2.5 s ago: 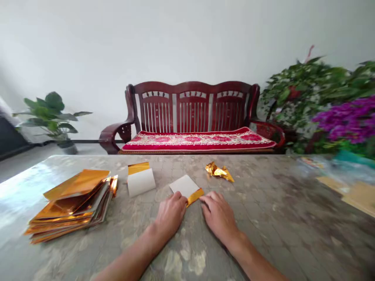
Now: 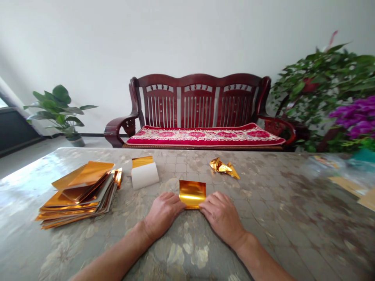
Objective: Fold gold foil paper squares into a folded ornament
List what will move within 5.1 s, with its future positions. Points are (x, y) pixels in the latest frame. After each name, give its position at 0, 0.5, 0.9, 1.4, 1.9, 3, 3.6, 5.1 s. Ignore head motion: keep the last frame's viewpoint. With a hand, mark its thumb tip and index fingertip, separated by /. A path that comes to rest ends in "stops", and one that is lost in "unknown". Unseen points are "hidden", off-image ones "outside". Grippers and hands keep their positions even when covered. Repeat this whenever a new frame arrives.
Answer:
left hand: (186, 208)/(184, 211) (184, 201)/(182, 207) (182, 200)/(182, 204) (182, 200)/(181, 204) (182, 201)/(180, 204) (187, 216)/(191, 212) (185, 207)/(190, 205) (183, 206)/(188, 203)
right hand: (201, 208)/(200, 209) (204, 200)/(202, 202) (203, 198)/(203, 203) (203, 200)/(204, 204) (203, 200)/(204, 204) (198, 209)/(194, 207) (201, 206)/(194, 204) (199, 199)/(198, 201)

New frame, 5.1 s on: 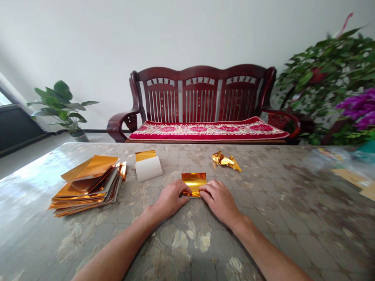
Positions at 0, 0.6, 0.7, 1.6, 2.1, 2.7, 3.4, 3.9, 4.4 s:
left hand: (186, 196)/(190, 194) (191, 201)/(191, 196) (191, 194)/(190, 199) (189, 192)/(184, 199) (189, 192)/(184, 197) (189, 194)/(183, 198) (191, 204)/(195, 203) (187, 208)/(189, 205) (186, 202)/(188, 204)
right hand: (201, 190)/(200, 192) (204, 195)/(203, 196) (202, 195)/(203, 196) (202, 192)/(204, 196) (202, 192)/(205, 196) (203, 191)/(205, 191) (198, 194)/(205, 185) (210, 192)/(210, 185) (208, 194)/(204, 196)

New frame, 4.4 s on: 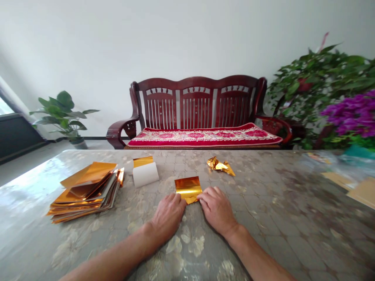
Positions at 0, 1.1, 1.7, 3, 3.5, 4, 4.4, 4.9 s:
gold foil paper square with white back: (189, 190) (188, 192) (180, 197) (194, 193) (194, 194) (192, 195) stops
left hand: (180, 207)/(183, 208) (192, 199)/(196, 184) (189, 198)/(190, 183) (186, 202)/(189, 202) (189, 203)/(190, 205) (185, 200)/(184, 206) (184, 200)/(182, 206) (184, 200)/(181, 206)

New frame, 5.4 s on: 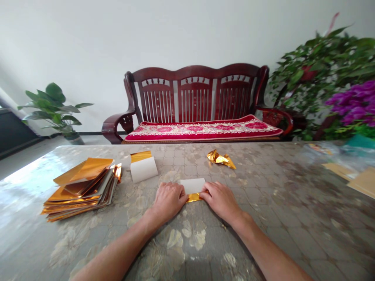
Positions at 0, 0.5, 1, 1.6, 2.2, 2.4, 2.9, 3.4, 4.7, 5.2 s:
gold foil paper square with white back: (193, 190) (194, 190) (194, 190) (196, 191) (196, 190) (196, 190) (196, 191) (195, 193) (196, 199) (197, 198)
left hand: (186, 194)/(181, 199) (193, 201)/(196, 199) (191, 209)/(192, 207) (185, 197)/(187, 195) (187, 209)/(195, 199) (184, 204)/(193, 192) (182, 204)/(193, 198) (184, 204)/(190, 201) (187, 208)/(193, 204) (184, 207)/(196, 200)
right hand: (202, 193)/(204, 195) (203, 192)/(204, 189) (204, 194)/(205, 186) (205, 197)/(204, 199) (203, 199)/(201, 199) (199, 202)/(198, 202) (195, 207)/(194, 206) (196, 202)/(193, 206) (205, 195)/(203, 189) (205, 190)/(201, 182)

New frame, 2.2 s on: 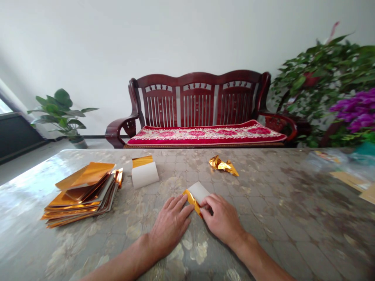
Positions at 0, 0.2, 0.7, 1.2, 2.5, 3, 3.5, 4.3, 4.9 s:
gold foil paper square with white back: (197, 198) (197, 198) (197, 199) (197, 201) (198, 207) stops
left hand: (188, 218)/(196, 208) (185, 212)/(194, 200) (183, 212)/(194, 206) (185, 212)/(191, 210) (188, 217)/(195, 213) (185, 216)/(197, 209) (188, 216)/(197, 213) stops
right hand: (204, 208)/(202, 208) (201, 211)/(200, 211) (196, 216)/(195, 216) (197, 211)/(194, 215) (206, 203)/(205, 197) (206, 199)/(203, 189) (198, 206)/(193, 195) (206, 203)/(197, 196) (203, 204)/(194, 198)

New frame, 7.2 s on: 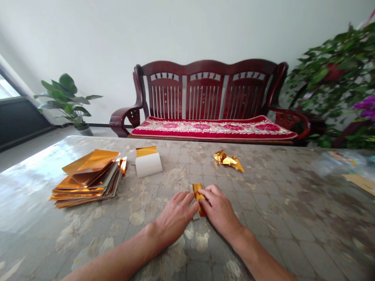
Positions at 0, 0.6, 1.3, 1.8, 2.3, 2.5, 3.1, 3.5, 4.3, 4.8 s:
left hand: (193, 210)/(197, 208) (195, 211)/(197, 210) (193, 209)/(200, 208) (190, 207)/(201, 207) (190, 208)/(202, 205) (191, 208)/(202, 205) (194, 211)/(203, 205) (193, 211)/(204, 205) (189, 209)/(207, 201) (190, 208)/(205, 203)

